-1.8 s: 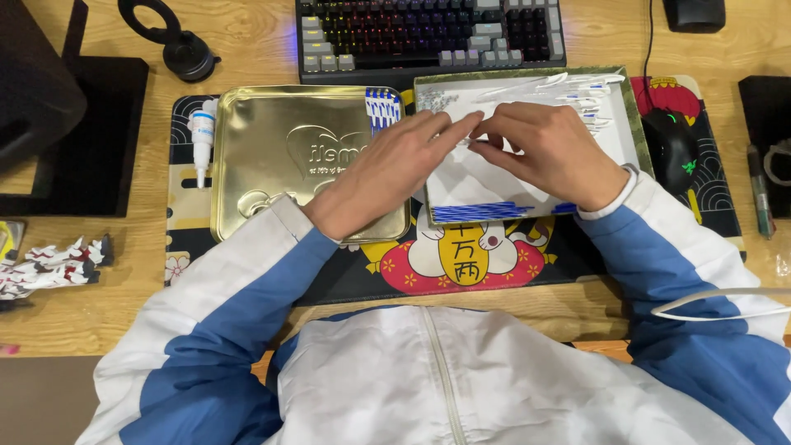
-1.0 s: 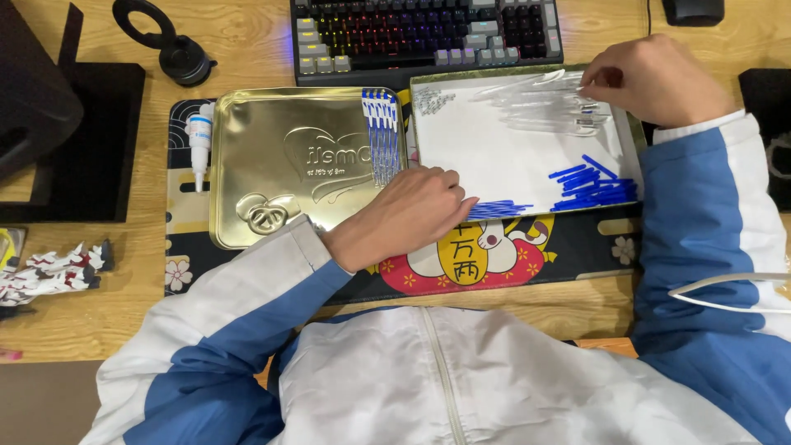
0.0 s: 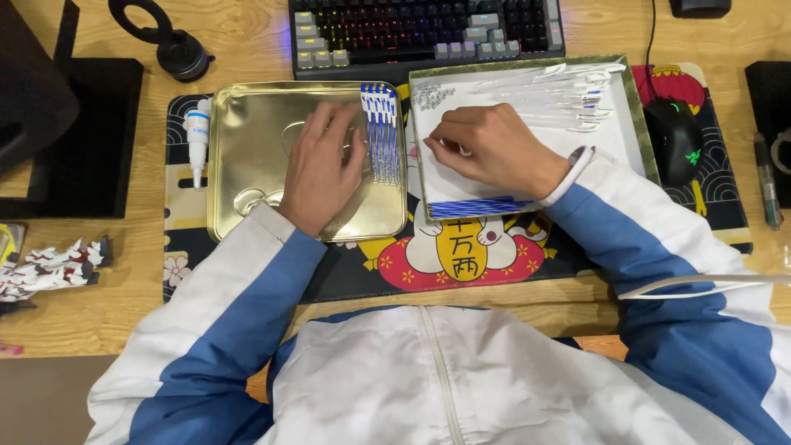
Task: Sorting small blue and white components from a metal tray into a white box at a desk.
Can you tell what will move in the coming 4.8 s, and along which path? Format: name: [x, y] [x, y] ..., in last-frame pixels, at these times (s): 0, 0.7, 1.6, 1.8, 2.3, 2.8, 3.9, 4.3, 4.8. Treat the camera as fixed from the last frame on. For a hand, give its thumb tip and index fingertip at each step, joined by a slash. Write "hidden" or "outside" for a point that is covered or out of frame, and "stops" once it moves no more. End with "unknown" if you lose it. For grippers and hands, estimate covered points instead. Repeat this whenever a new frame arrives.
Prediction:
clear pen barrel with white clip: [370, 124] [370, 124] [365, 118] [360, 116] [339, 113] [331, 122] [396, 141] [385, 135] [396, 140]
left hand: [357, 133]/[361, 111] [374, 146]/[377, 125] [374, 144]/[375, 123] [372, 140]/[372, 120] [343, 138]/[343, 121] [322, 145]/[321, 111] [393, 153]/[401, 130] [384, 144]/[391, 123] [392, 159]/[397, 135]
right hand: [429, 141]/[441, 150] [429, 152]/[435, 153] [428, 153]/[437, 156] [427, 153]/[438, 156] [428, 155]/[440, 159] [429, 155]/[436, 156] [397, 173]/[410, 181] [405, 171]/[413, 181] [398, 174]/[412, 187]

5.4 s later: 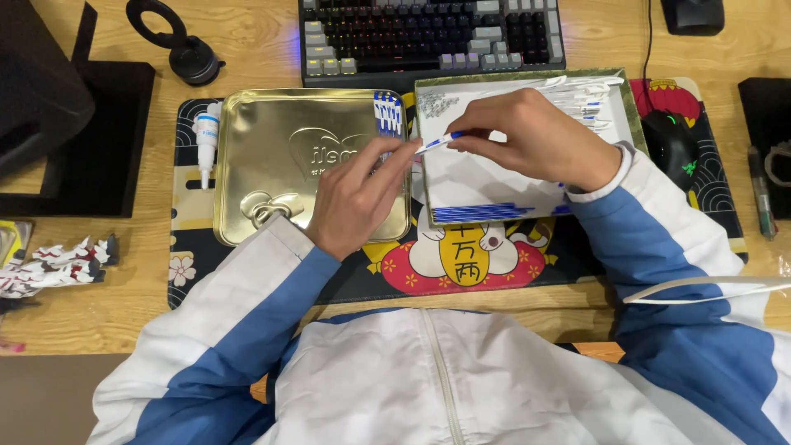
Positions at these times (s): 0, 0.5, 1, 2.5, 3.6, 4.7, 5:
clear pen barrel with white clip: [418, 151] [414, 152] [420, 155] [424, 163] [429, 163] [407, 104] [407, 97]
short blue pen plunger: [455, 135] [486, 120] [578, 157] [558, 190] [567, 182] hidden hidden
thin blue ink refill: hidden [456, 132] [457, 142] [461, 152] [461, 161] [473, 128] [460, 167]
left hand: [405, 159]/[415, 140] [402, 165]/[412, 147] [410, 167]/[420, 147] [414, 174]/[425, 153] [417, 173]/[432, 155] [382, 109]/[400, 103] [375, 106]/[400, 84]
right hand: [452, 148]/[448, 137] [512, 116]/[500, 110] [593, 159]/[585, 159] [560, 194]/[552, 186] [542, 163]/[540, 128] [499, 148]/[512, 156] [494, 175]/[495, 172]

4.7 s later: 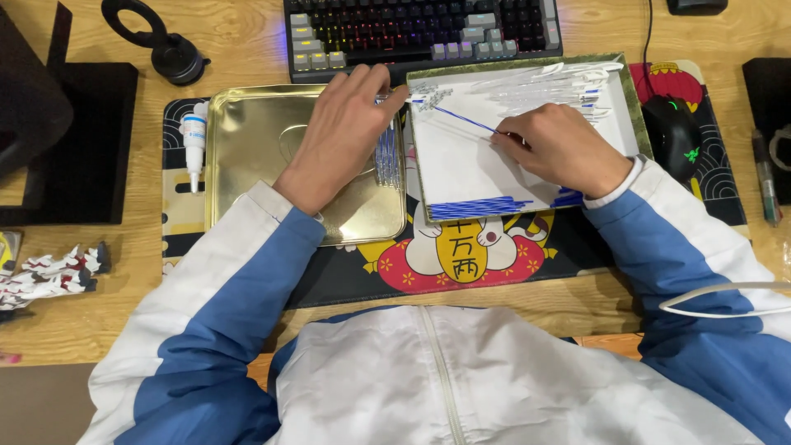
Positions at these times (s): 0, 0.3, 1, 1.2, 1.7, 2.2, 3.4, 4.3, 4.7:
clear pen barrel with white clip: [398, 99] [397, 91] [396, 91] [397, 92] [402, 99] [403, 101] [405, 99] [406, 100] [413, 104]
thin blue ink refill: [467, 120] [455, 162] [454, 183] [459, 197] [459, 197] hidden hidden hidden hidden
left hand: [372, 105]/[390, 98] [365, 101]/[390, 78] [363, 101]/[390, 79] [362, 102]/[391, 81] [375, 106]/[395, 93] [377, 109]/[394, 97] [376, 105]/[397, 92] [379, 104]/[393, 95] [398, 105]/[419, 75]
right hand: [494, 141]/[508, 148] [490, 170]/[491, 166] [479, 198]/[457, 179] [491, 201]/[465, 195] [467, 158]/[472, 119] [458, 143]/[461, 101] [481, 100]/[507, 101] [442, 94]/[455, 106] [429, 113]/[431, 95]

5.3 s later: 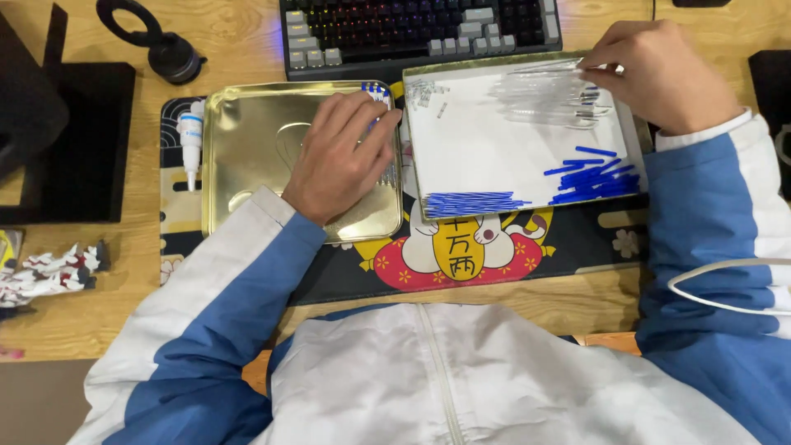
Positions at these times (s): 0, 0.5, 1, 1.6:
clear pen barrel with white clip: [556, 70] [572, 74] [564, 79] [564, 79]
left hand: [385, 131]/[396, 113] [339, 133]/[346, 121] [349, 155]/[343, 138] [382, 174]/[380, 151]
right hand: [584, 77]/[588, 62] [597, 81]/[605, 63] [427, 161]/[436, 162] [407, 151]/[422, 159]

